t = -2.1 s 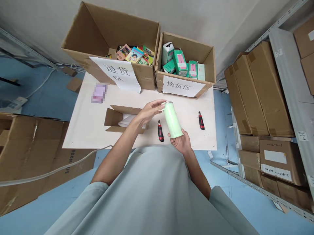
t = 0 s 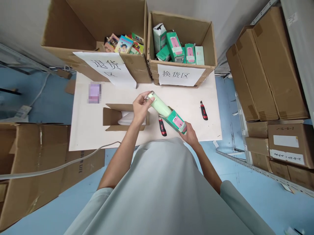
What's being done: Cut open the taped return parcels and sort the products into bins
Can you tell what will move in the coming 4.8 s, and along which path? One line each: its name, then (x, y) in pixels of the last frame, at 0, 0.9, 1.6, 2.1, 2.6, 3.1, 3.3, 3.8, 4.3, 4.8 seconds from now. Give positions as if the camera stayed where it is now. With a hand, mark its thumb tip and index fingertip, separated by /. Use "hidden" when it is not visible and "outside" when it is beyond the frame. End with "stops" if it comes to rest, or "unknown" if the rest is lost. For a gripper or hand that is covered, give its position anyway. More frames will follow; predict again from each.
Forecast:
light green bottle: (160, 106) (156, 109) (151, 109) hidden hidden hidden hidden hidden hidden hidden
green product box with pink picture: (175, 121) (164, 121) (164, 120) (164, 119) (163, 120) (167, 118) (167, 119) (172, 119) (169, 122) (168, 122)
left hand: (155, 97)/(150, 92) (155, 111)/(153, 104) (151, 113)/(148, 107) (148, 106)/(149, 109) (146, 106)/(147, 106) (137, 100)/(140, 104) (139, 100)/(140, 98) (155, 109)/(157, 107) (155, 109)/(161, 105) (156, 98)/(162, 100)
right hand: (179, 132)/(182, 121) (168, 133)/(172, 123) (168, 132)/(172, 121) (166, 130)/(171, 119) (166, 131)/(170, 120) (169, 131)/(174, 119) (170, 132)/(175, 120) (173, 132)/(179, 120) (173, 134)/(176, 121) (173, 128)/(167, 124)

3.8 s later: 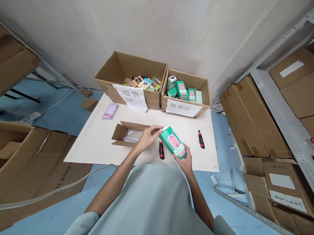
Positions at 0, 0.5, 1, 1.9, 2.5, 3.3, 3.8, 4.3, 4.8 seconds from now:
green product box with pink picture: (173, 143) (170, 145) (169, 145) (172, 131) (192, 90) stops
small open cardboard box with white wrapping: (130, 134) (130, 134) (130, 134) (130, 134) (130, 134) (140, 139) (175, 158) (172, 191) (172, 191)
left hand: (164, 130)/(165, 129) (164, 131)/(168, 128) (166, 123)/(169, 125) (177, 113)/(171, 111) (178, 100)/(176, 96) (112, 130)/(118, 135) (152, 143)/(159, 144) (191, 192)/(193, 186) (171, 180)/(170, 175)
right hand: (174, 154)/(180, 143) (174, 155)/(177, 144) (175, 149)/(170, 145) (180, 132)/(178, 129) (193, 96)/(195, 95) (145, 137)/(148, 137) (175, 183)/(178, 176) outside (186, 202)/(184, 197)

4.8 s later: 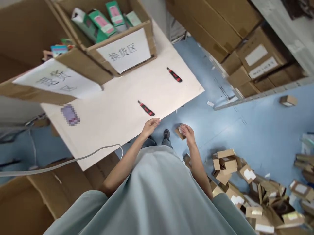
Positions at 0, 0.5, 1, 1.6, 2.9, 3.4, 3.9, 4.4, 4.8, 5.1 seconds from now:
taped parcel with yellowish label: hidden hidden (61, 185) (61, 185) (62, 188) outside (68, 145) (81, 136) (87, 140) (87, 140)
left hand: (161, 122)/(161, 120) (113, 141)/(118, 139) (43, 221)/(60, 208) outside (52, 211)/(60, 206) outside (65, 161)/(66, 152) (82, 155)/(82, 151) (46, 211)/(47, 208) (53, 234)/(54, 231)
right hand: (183, 126)/(182, 126) (133, 133)/(137, 131) (67, 192)/(79, 182) (20, 231)/(37, 219) (62, 190)/(51, 185) outside (68, 165)/(64, 154) (72, 158)/(71, 152) (32, 203)/(35, 198) (33, 226)/(36, 222)

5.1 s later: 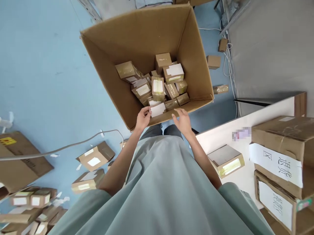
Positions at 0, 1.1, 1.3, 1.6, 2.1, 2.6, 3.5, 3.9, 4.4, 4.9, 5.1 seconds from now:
taped parcel with white label and yellow stripe: (158, 88) (154, 89) (160, 85) (204, 91) (223, 150) (234, 168) stops
slim taped parcel with white labels: (158, 110) (158, 110) (158, 110) (158, 110) (158, 110) (158, 110) (158, 110) (158, 110) (157, 112) (154, 104) (161, 98)
left hand: (152, 111)/(151, 108) (151, 92)/(150, 86) (152, 87)/(150, 77) (188, 99)/(189, 90) (210, 151)/(214, 144) (222, 167)/(226, 162) (158, 111)/(159, 107) (147, 110)/(146, 107) (150, 109)/(146, 110) unknown
right hand: (174, 115)/(173, 110) (161, 90)/(161, 90) (170, 88)/(169, 88) (209, 115)/(208, 107) (223, 167)/(217, 158) (228, 183)/(225, 175) (181, 120)/(179, 117) (167, 106)/(166, 105) (162, 106)/(161, 106) (160, 99)/(160, 100) (174, 96)/(173, 94)

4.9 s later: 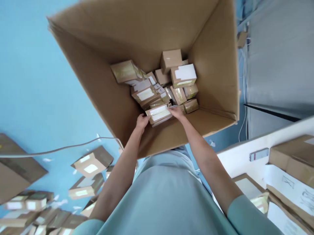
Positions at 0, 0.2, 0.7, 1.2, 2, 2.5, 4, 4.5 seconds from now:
taped parcel with yellowish label: (260, 205) (260, 205) (260, 205) (260, 205) (266, 227) (269, 223) (267, 221) (267, 221)
taped parcel with white label and yellow stripe: (249, 191) (249, 191) (249, 191) (250, 196) (257, 204) (262, 204) stops
slim taped parcel with white labels: (159, 115) (172, 115) (236, 171) (238, 183) (251, 192) hidden (233, 194) (229, 194)
right hand: (168, 109)/(167, 110) (190, 114)/(188, 111) (260, 184)/(257, 177) (239, 201)/(246, 196) (246, 211)/(250, 205) (252, 210)/(255, 205) (239, 207)/(231, 196) (233, 203)/(233, 197)

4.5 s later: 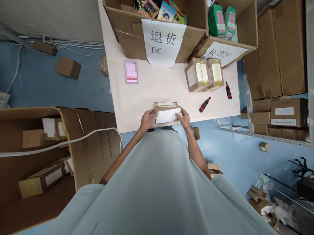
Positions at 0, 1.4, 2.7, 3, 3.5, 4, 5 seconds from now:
slim taped parcel with white labels: (167, 114) (173, 109) (184, 105) (181, 105) (170, 108) (174, 108) (170, 109)
left hand: (157, 114)/(155, 110) (165, 109)/(160, 109) (187, 112)/(181, 105) (182, 112)/(175, 106) (162, 114)/(157, 110) (169, 116)/(161, 114) (187, 89)/(183, 83)
right hand: (175, 112)/(178, 107) (185, 107)/(182, 108) (192, 103)/(189, 104) (190, 104)/(188, 104) (177, 117)/(174, 111) (182, 113)/(182, 107) (208, 85)/(215, 80)

